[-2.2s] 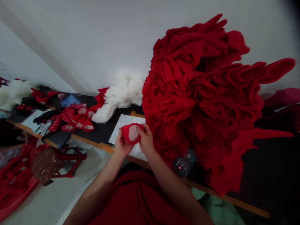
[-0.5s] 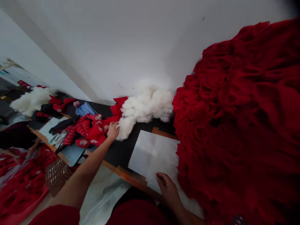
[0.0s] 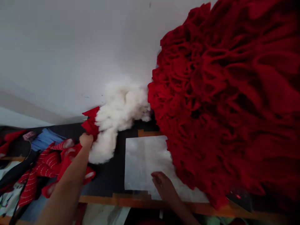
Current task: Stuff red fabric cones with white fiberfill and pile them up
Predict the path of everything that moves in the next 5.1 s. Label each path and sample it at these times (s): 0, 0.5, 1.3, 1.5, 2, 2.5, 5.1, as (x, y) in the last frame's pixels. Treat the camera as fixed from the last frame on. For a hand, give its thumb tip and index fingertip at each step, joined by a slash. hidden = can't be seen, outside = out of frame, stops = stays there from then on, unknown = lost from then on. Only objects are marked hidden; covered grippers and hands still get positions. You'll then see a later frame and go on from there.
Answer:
red fabric cone: (90, 129) (119, 159) (148, 168) (151, 168) (156, 175) (192, 203) outside
white fiberfill tuft: hidden (146, 119) (165, 152) (165, 162) (177, 186) (185, 196) hidden
left hand: (91, 136)/(89, 136) (115, 168)/(113, 164) (140, 138)/(130, 122) (145, 159)/(139, 146) (148, 173)/(148, 167) (176, 192)/(175, 184) outside/(211, 196)
right hand: (155, 177)/(150, 175) (145, 124)/(143, 122) (171, 157)/(169, 154) (177, 173)/(174, 167) (183, 191)/(183, 189) (190, 197)/(184, 199) outside/(175, 212)

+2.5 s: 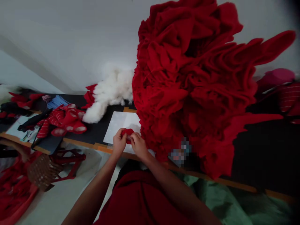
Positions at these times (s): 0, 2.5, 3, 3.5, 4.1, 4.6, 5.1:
red fabric cone: (127, 134) (131, 146) (127, 151) (128, 145) (117, 140) (107, 145) (117, 126)
white fiberfill tuft: hidden hidden hidden hidden hidden (118, 99) (129, 127)
left hand: (126, 134)/(128, 131) (130, 136)/(132, 125) (116, 129)/(124, 124) (124, 131)/(128, 130) (108, 132)/(110, 133) (102, 137)/(104, 136) unknown
right hand: (133, 138)/(129, 139) (121, 143)/(115, 133) unknown

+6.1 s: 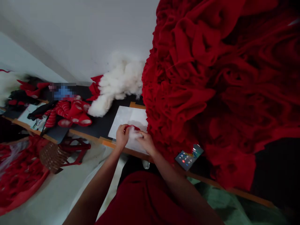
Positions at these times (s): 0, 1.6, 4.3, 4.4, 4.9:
red fabric cone: (131, 129) (134, 136) (139, 135) (138, 132) (136, 128)
left hand: (129, 128)/(130, 127) (135, 130)/(130, 121) (134, 122)/(138, 116) (133, 121)/(139, 119) (127, 116)/(135, 115)
right hand: (137, 138)/(134, 134) (133, 139)/(128, 128) unknown

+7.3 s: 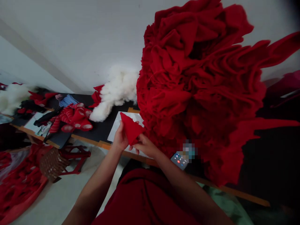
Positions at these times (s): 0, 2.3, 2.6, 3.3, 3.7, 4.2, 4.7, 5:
red fabric cone: (132, 130) (113, 136) (105, 136) (126, 124) (122, 110) (131, 119) (130, 120) (131, 123)
white fiberfill tuft: hidden (125, 91) (126, 94) (132, 114) hidden hidden hidden hidden
right hand: (131, 144)/(128, 136) (123, 92)/(121, 87) (122, 100)/(121, 101) (134, 124)/(131, 124) (139, 138)/(136, 136) (131, 129)/(125, 127) (130, 130)/(125, 121) (132, 132)/(129, 122)

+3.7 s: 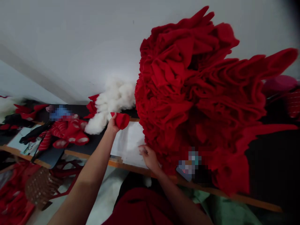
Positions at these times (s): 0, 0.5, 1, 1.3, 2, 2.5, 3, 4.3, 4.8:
red fabric cone: (121, 121) (133, 131) (132, 133) (134, 136) (133, 139) (133, 141) (136, 146) (133, 143) (104, 148)
left hand: (117, 114)/(120, 114) (126, 123)/(135, 121) (126, 126)/(135, 122) (130, 130)/(135, 125) (127, 131)/(135, 128) (128, 135)/(135, 129) (132, 138)/(139, 135) (126, 135)/(135, 138) (97, 139)/(104, 139)
right hand: (142, 150)/(138, 148) (135, 143)/(127, 141) (133, 145)/(128, 135) (136, 146)/(132, 135) (139, 150)/(132, 141) (133, 155)/(126, 144) (134, 156)/(127, 144) (135, 151)/(127, 148) (118, 127)/(114, 126)

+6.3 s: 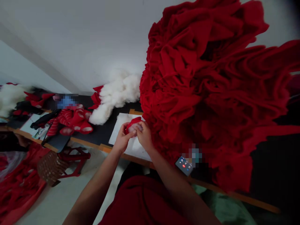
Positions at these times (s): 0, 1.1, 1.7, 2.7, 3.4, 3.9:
red fabric cone: (135, 125) (134, 130) (131, 136) (133, 139) (134, 135) (132, 133)
small white fiberfill wad: (135, 128) hidden (132, 138) (133, 144) (134, 143) (133, 139)
left hand: (134, 130)/(130, 124) (131, 136)/(130, 134) (126, 137)/(127, 132) (132, 142)/(132, 135) (126, 137)/(127, 134) (128, 137)/(127, 129)
right hand: (137, 127)/(136, 126) (137, 133)/(137, 129) (135, 140)/(132, 128) (138, 137)/(135, 134) (140, 138)/(136, 132) (136, 139)/(136, 130)

